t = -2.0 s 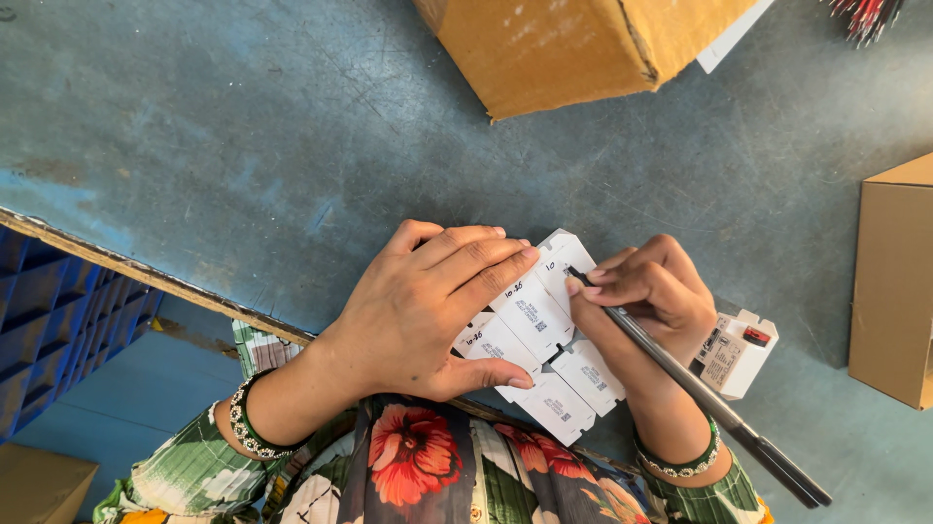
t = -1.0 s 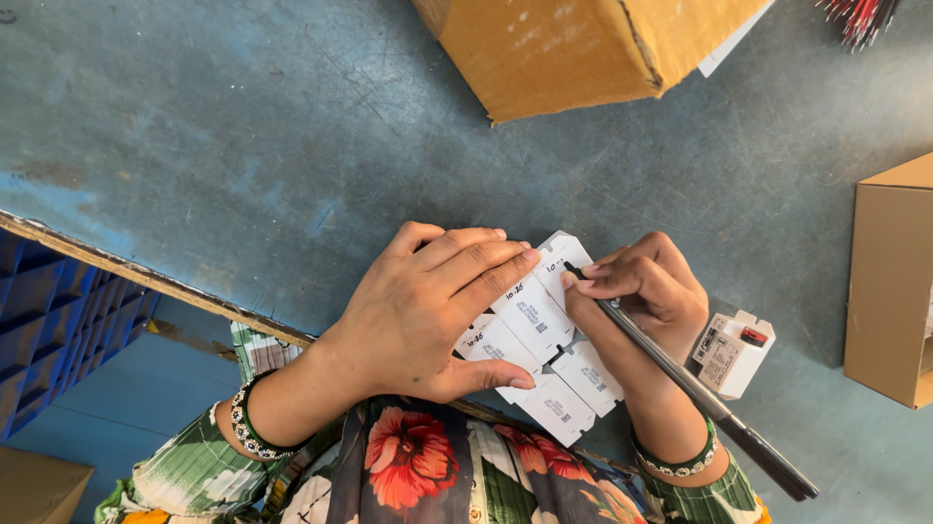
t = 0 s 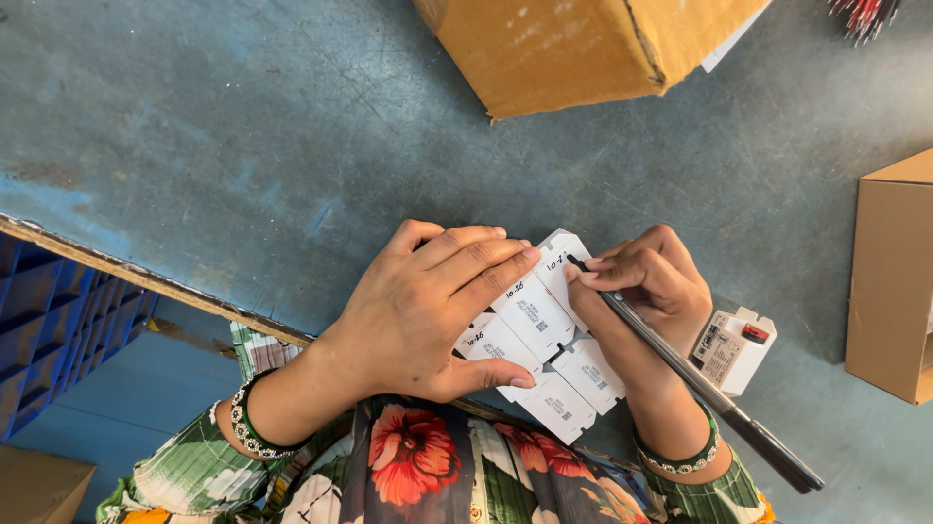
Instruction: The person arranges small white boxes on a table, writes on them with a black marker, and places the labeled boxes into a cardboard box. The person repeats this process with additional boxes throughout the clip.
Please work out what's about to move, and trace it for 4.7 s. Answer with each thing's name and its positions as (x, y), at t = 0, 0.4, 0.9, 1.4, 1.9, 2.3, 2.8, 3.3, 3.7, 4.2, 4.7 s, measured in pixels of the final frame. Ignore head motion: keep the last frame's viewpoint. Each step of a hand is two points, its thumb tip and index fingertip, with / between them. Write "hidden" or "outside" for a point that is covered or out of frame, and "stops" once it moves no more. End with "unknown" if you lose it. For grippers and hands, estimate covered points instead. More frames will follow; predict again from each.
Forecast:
black marker pen: (694, 376) (704, 379) (770, 431) (741, 455) (788, 497) (802, 507) (783, 471) (819, 442) (718, 407) (695, 323) (677, 354)
bunch of small white boxes: (526, 307) (526, 307) (526, 307) (525, 271) (901, 234) outside outside stops
small white box: (590, 373) (590, 373) (590, 373) (590, 373) (590, 373) (590, 373) (590, 373) (590, 373) (590, 373) (590, 373) (582, 352)
small white box: hidden hidden (625, 333) (625, 333) (625, 333) (625, 333) (625, 333) (625, 333) (625, 333) (644, 344) (629, 332)
small white box: hidden hidden (721, 4) (721, 4) (721, 4) (721, 4) (701, 30) (697, 262) (667, 316) (688, 330) (670, 315)
small white box with red connector: (733, 349) (733, 349) (733, 349) (733, 349) (733, 349) (733, 349) (733, 349) (733, 349) (733, 349) (717, 273) (709, 288)
left hand: (531, 392)/(527, 252) (528, 388)/(527, 252) (470, 400)/(623, 326) (453, 300)/(580, 256) (803, 261)/outside (931, 307)/outside (751, 68)/outside (647, 261)/(685, 266) (644, 291)/(663, 303) (616, 354)/(676, 306) (530, 406)/(601, 386)
right hand: (569, 275)/(597, 287) (579, 273)/(604, 290) (673, 309)/(698, 340) (663, 348)/(689, 372) (789, 402)/(797, 425) (818, 425)/(825, 444) (782, 382)/(792, 388) (876, 427)/(835, 325) (718, 346)/(765, 340) (700, 294)/(727, 280) (614, 375)/(680, 301)

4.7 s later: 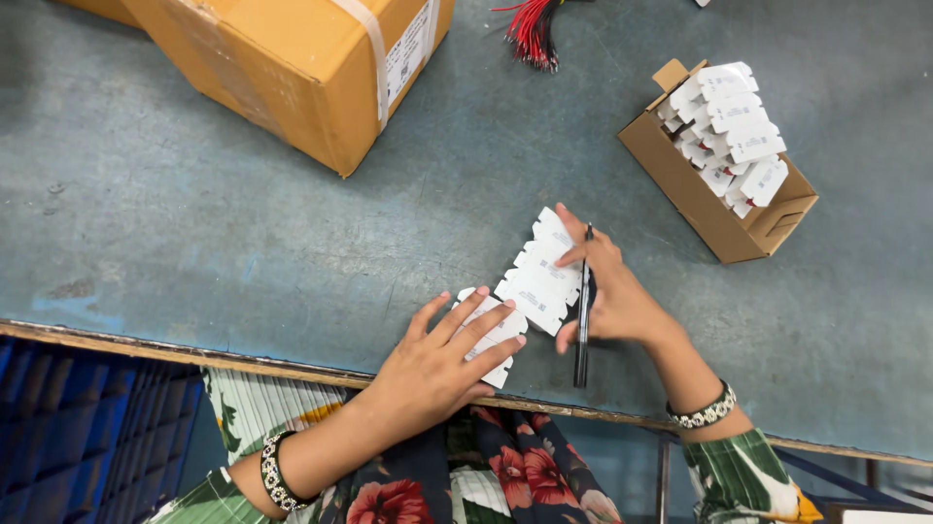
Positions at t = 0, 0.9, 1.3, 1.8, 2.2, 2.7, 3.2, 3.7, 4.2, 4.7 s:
black marker pen: (585, 306) (527, 273) (678, 269) (542, 360) (539, 373) (529, 379) (528, 378) (530, 375) (542, 367) (533, 376)
small white box: (484, 362) (451, 335) (431, 333) (437, 332) stops
small white box: (493, 322) (470, 297) stops
small white box: (532, 300) (488, 268) (479, 262) stops
small white box: (550, 271) (508, 244) stops
small white box with red connector: (557, 236) (514, 209) (521, 206) stops
left hand: (487, 399)/(520, 343) (453, 377)/(483, 332) (415, 345)/(408, 284) (427, 349)/(413, 319) (429, 351)/(413, 330) stops
right hand: (553, 350)/(560, 263) (509, 283)/(501, 227) (653, 251)/(595, 194) (462, 333)/(477, 330) (457, 349)/(477, 350) (450, 349)/(473, 352) (445, 348)/(470, 350) (450, 346)/(473, 348) (457, 342)/(483, 343) (452, 349)/(476, 349)

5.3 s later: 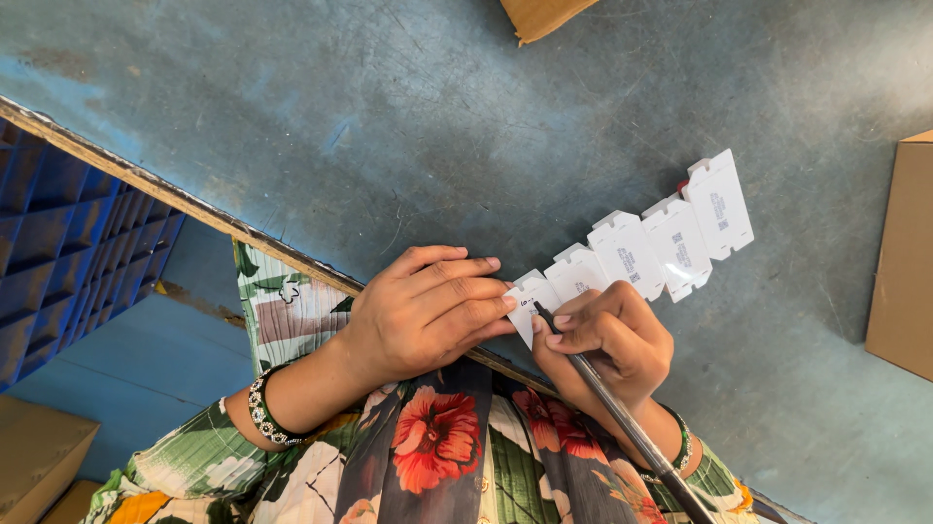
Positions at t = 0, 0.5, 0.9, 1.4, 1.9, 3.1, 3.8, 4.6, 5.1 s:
black marker pen: (624, 415) (623, 416) (630, 414) (639, 418) (661, 412) (659, 408) (661, 408) (667, 407) (672, 409)
left hand: (509, 329)/(507, 300) (509, 327)/(507, 299) (508, 327)/(506, 299) (507, 327)/(505, 300) (521, 360)/(553, 269) stops
right hand: (535, 319)/(567, 342) (537, 322)/(568, 344) (539, 316)/(569, 335) (544, 323)/(574, 345) (563, 303)/(593, 323) (562, 306)/(587, 318) (562, 306)/(586, 317) (567, 302)/(590, 317) (576, 305)/(601, 319)

